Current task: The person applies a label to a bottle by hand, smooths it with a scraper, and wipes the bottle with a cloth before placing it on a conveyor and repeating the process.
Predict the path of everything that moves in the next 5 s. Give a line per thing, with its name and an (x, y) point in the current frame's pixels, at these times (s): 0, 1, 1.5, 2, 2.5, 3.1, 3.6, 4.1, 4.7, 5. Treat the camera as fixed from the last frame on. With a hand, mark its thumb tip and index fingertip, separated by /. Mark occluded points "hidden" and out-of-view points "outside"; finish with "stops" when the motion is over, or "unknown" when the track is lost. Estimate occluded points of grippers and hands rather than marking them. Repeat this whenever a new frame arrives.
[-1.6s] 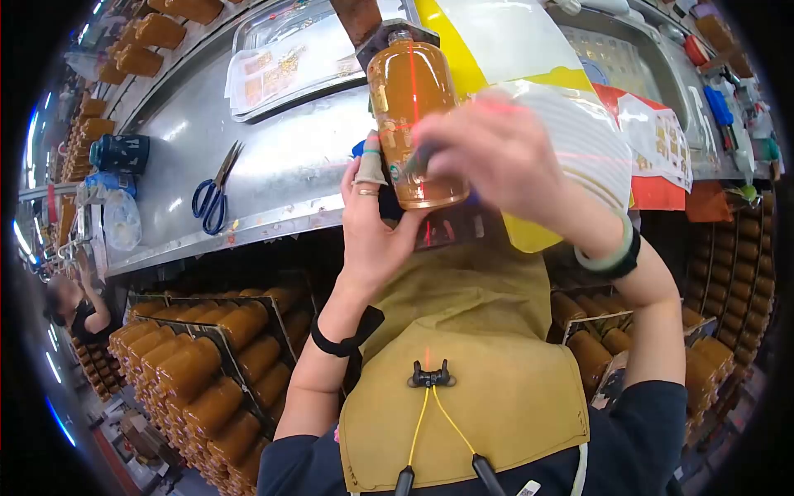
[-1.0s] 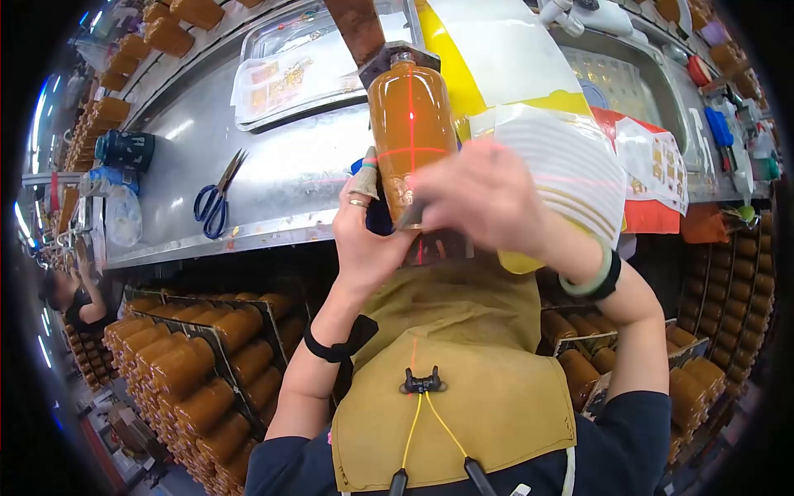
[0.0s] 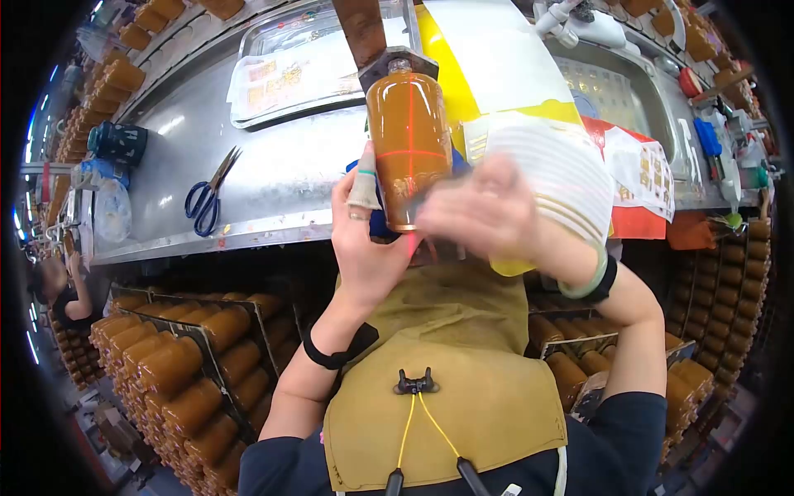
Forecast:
dark green scraper card: (418, 211) (418, 240) (498, 110) (511, 172) (457, 204) (464, 105) (488, 126) (408, 191) (523, 165) hidden
left hand: (426, 217)/(370, 150) (427, 222)/(377, 155) (412, 221)/(405, 173) (405, 216)/(407, 204) (406, 219)/(391, 205) (418, 220)/(382, 169) (410, 220)/(420, 184) (410, 220)/(368, 161) (419, 221)/(390, 161) (436, 218)/(380, 144)
right hand: (448, 214)/(432, 217) (446, 241)/(429, 233) (499, 93)/(502, 68) (521, 151)/(522, 135) (472, 181)/(475, 163) (470, 119)/(460, 86) (498, 134)/(495, 103) (437, 198)/(426, 196) (520, 170)/(528, 135) (618, 149)/(629, 145)

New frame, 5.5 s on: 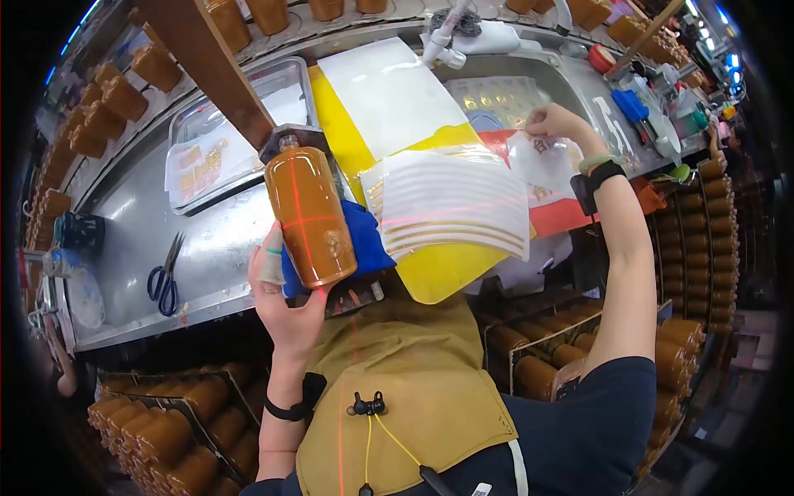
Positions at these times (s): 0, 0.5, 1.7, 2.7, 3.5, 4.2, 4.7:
dark green scraper card: hidden hidden (453, 198) (369, 279) (343, 172) (339, 167) (342, 163)
square gold decal label: hidden hidden hidden (241, 162) (305, 199) (301, 193) (302, 192)
left hand: (320, 278)/(276, 231) (328, 266)/(260, 221) (257, 161)/(243, 152) (233, 176)/(228, 151) (311, 233)/(280, 191) (310, 228)/(282, 193) (274, 214)/(275, 188)
right hand: (528, 132)/(528, 129) (484, 90)/(491, 87) (424, 203)/(421, 172) (351, 270)/(331, 247) (295, 196)/(318, 150) (292, 189)/(318, 149) (296, 172)/(316, 148)

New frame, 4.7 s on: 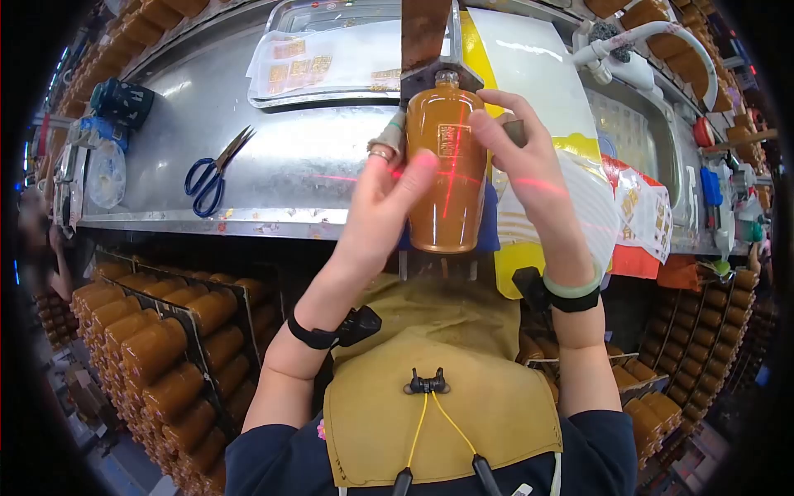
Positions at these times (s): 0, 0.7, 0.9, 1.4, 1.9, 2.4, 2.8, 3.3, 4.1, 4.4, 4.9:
dark green scraper card: (514, 133) (512, 143) (511, 142) (506, 165) (468, 233) (465, 234) (552, 190) (555, 187) (540, 155) (511, 147) (515, 145)
left hand: (429, 154)/(421, 122) (443, 164)/(420, 117) (443, 164)/(420, 118) (432, 160)/(420, 119) (445, 166)/(422, 119) (445, 168)/(421, 122) (441, 229)/(390, 130) (455, 241)/(412, 151) (442, 214)/(406, 133) (451, 155)/(425, 115) (444, 145)/(425, 119)
right hand: (467, 118)/(479, 100) (458, 142)/(478, 105) (458, 143)/(479, 104) (494, 131)/(496, 103) (474, 210)/(472, 191) (468, 212)/(470, 194) (566, 168)/(563, 148) (570, 174)/(565, 161) (502, 134)/(505, 117) (462, 143)/(482, 110) (466, 144)/(484, 110)

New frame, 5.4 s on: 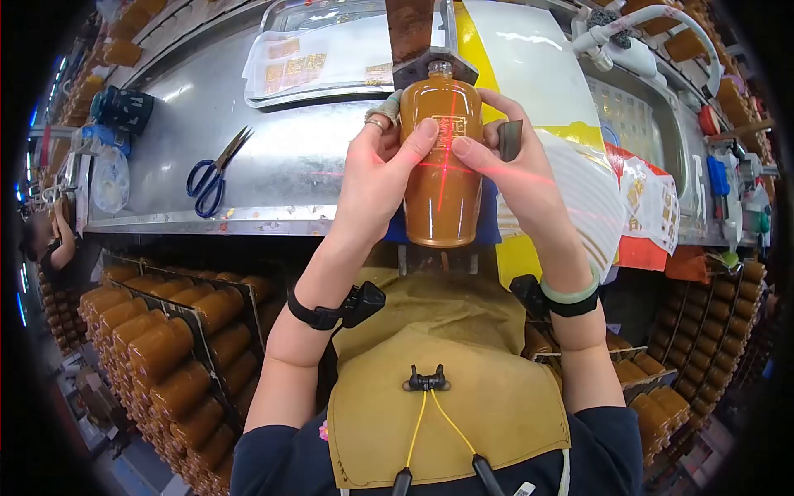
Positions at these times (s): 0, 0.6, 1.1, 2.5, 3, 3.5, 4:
dark green scraper card: (510, 139) (508, 138) (448, 160) (451, 49) (485, 5) (547, 125) (537, 131)
left hand: (433, 121)/(421, 110) (438, 150)/(416, 111) (369, 158)/(376, 119) (429, 232)/(405, 165) (436, 244)/(411, 162) (426, 132)/(425, 107) (420, 113)/(420, 93)
right hand: (454, 145)/(478, 100) (455, 139)/(475, 98) (480, 196)/(458, 184) (500, 62)/(485, 48) (511, 24)/outside (564, 114)/(560, 85) (554, 124)/(552, 95)

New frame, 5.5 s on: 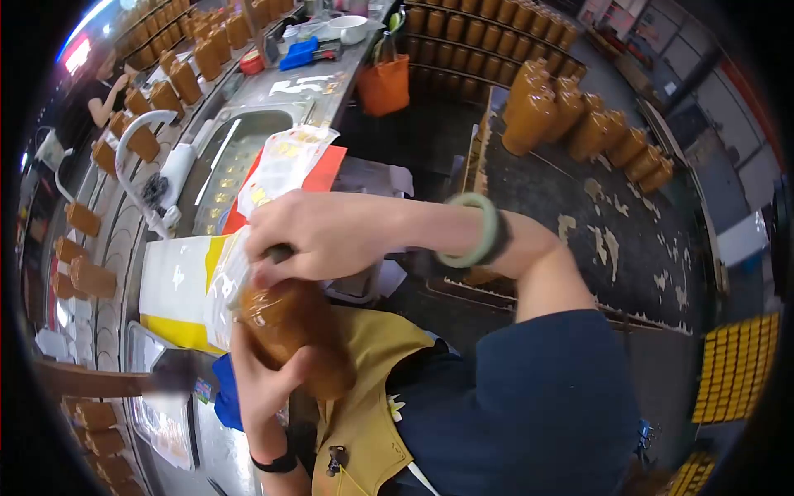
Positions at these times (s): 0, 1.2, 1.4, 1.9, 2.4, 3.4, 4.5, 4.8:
plain amber bottle: hidden hidden hidden (83, 383) (82, 377) outside stops
plain amber bottle: hidden hidden hidden (84, 341) (86, 309) (172, 494) stops
plain amber bottle: hidden hidden hidden (95, 308) (98, 275) (158, 472) (149, 474) (149, 474)
plain amber bottle: hidden hidden hidden hidden hidden (78, 411) (86, 355) (92, 428)
plain amber bottle: hidden hidden hidden hidden hidden (75, 388) (79, 335) (74, 346)
left hand: (309, 354)/(252, 293) (175, 374)/(171, 351) (123, 429)/(120, 416) (76, 369)/(67, 384) (75, 360)/(68, 373) outside (82, 344)/(70, 365) (93, 410)/(81, 423)
right hand: (264, 288)/(268, 271) (265, 116)/(253, 108) (108, 268)/(93, 267) (71, 316)/(61, 335) (70, 295)/(65, 294) (153, 495)/outside (85, 329)/(70, 319) (76, 332)/(67, 316)

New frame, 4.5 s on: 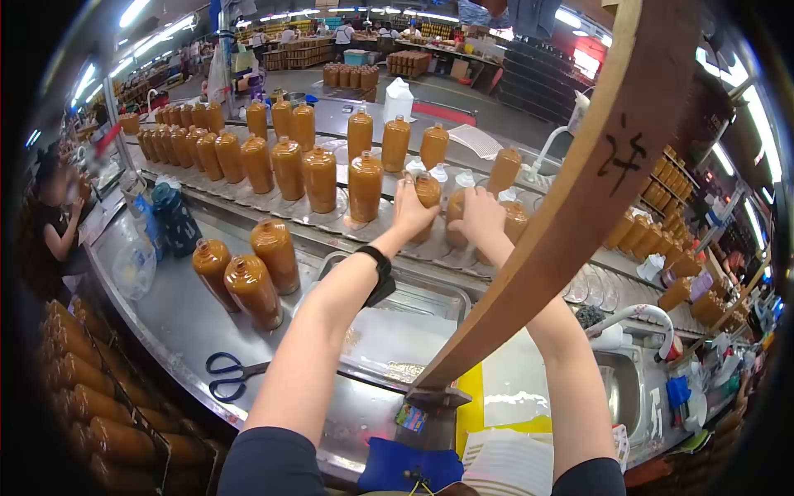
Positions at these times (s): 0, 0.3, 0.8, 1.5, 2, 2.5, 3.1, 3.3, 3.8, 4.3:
white backing sheet: (514, 382) (514, 382) (514, 382) (514, 382) (514, 382) (514, 382) (528, 380) (616, 401) outside hidden
plain amber bottle: (424, 206) (364, 240) (272, 391) stops
plain amber bottle: (459, 217) (480, 250) (527, 452) outside (438, 485) (438, 465) (441, 464) (444, 465) (454, 471) (455, 465)
left hand: (439, 205)/(411, 171) (405, 279)/(370, 216) (297, 401)/(247, 373) outside/(422, 474) (436, 475)/(431, 451) (449, 467)/(432, 440) (446, 464)/(431, 439) (445, 463)/(431, 436) (441, 458)/(428, 437) (435, 459)/(424, 438)
right hand: (460, 221)/(470, 197) (495, 254)/(509, 236) (540, 475)/(579, 450) outside (461, 479)/(466, 445) (468, 461)/(478, 433) (569, 376)/(572, 381) (658, 404)/(661, 406) outside (648, 439)/(653, 434)

